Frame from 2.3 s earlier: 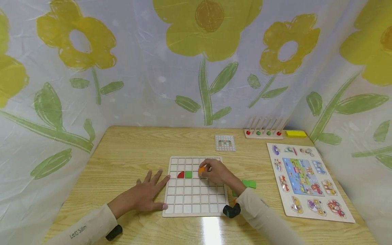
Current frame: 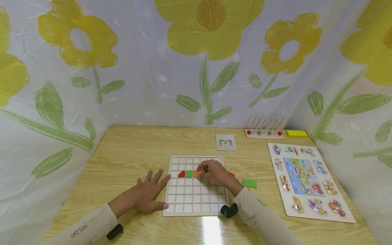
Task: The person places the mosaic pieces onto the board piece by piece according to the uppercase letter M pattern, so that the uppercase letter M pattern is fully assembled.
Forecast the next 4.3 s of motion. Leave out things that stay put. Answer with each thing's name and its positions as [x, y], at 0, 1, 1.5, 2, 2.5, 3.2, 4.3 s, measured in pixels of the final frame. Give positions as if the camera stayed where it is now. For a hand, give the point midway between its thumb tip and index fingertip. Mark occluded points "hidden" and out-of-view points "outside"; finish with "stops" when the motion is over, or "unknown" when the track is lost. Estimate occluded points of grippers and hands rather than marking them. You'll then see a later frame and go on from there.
green square mosaic tile: [254, 184] [254, 184] [254, 184] [253, 184] [253, 183] [253, 182] [239, 176]
right hand: [194, 173] [223, 167] [240, 176] [243, 181] [245, 182] [243, 181] [232, 175]

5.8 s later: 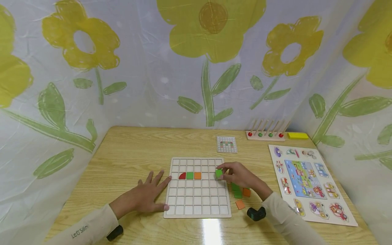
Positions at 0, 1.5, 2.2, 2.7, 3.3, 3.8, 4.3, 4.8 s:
green square mosaic tile: [219, 174] [205, 175] stops
right hand: [213, 172] [200, 174] [200, 175] [200, 175] [207, 167] [220, 169] [225, 174] [225, 175]

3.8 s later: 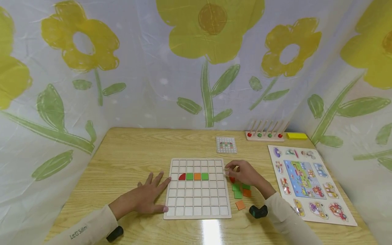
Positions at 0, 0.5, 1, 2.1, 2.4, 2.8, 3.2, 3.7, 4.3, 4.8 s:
red quarter-circle mosaic tile: [232, 179] [232, 179] [232, 178] [233, 174] [231, 175] [226, 175] [224, 173] [222, 172] [218, 171] [215, 172]
right hand: [220, 170] [225, 175] [225, 176] [223, 177] [221, 176] [219, 173] [218, 174] [216, 173] [213, 171] [209, 172]

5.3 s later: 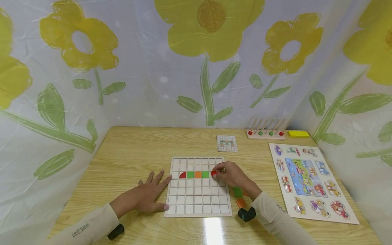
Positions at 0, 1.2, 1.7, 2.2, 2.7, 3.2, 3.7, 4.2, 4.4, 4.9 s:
right hand: [209, 173] [209, 176] [211, 173] [220, 169] [232, 173] [240, 180] stops

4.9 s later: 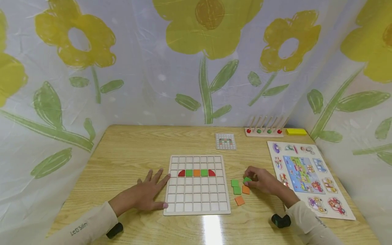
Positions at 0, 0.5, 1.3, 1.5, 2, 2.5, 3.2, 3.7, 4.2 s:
green square mosaic tile: [247, 180] [246, 177] [238, 176] [234, 175] [224, 173] [216, 172] [205, 175] [200, 175] [194, 176]
right hand: [239, 179] [236, 177] [229, 175] [226, 175] [217, 172] [209, 172] [200, 174] [195, 175] [190, 176]

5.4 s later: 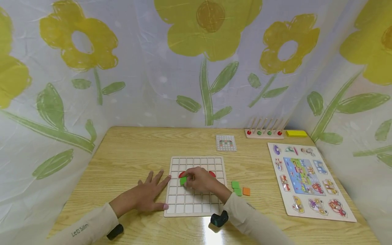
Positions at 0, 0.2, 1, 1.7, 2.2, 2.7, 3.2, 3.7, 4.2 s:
right hand: [179, 179] [178, 180] [176, 182] [178, 181] [177, 181] [188, 173] [205, 171] [224, 178] [236, 184]

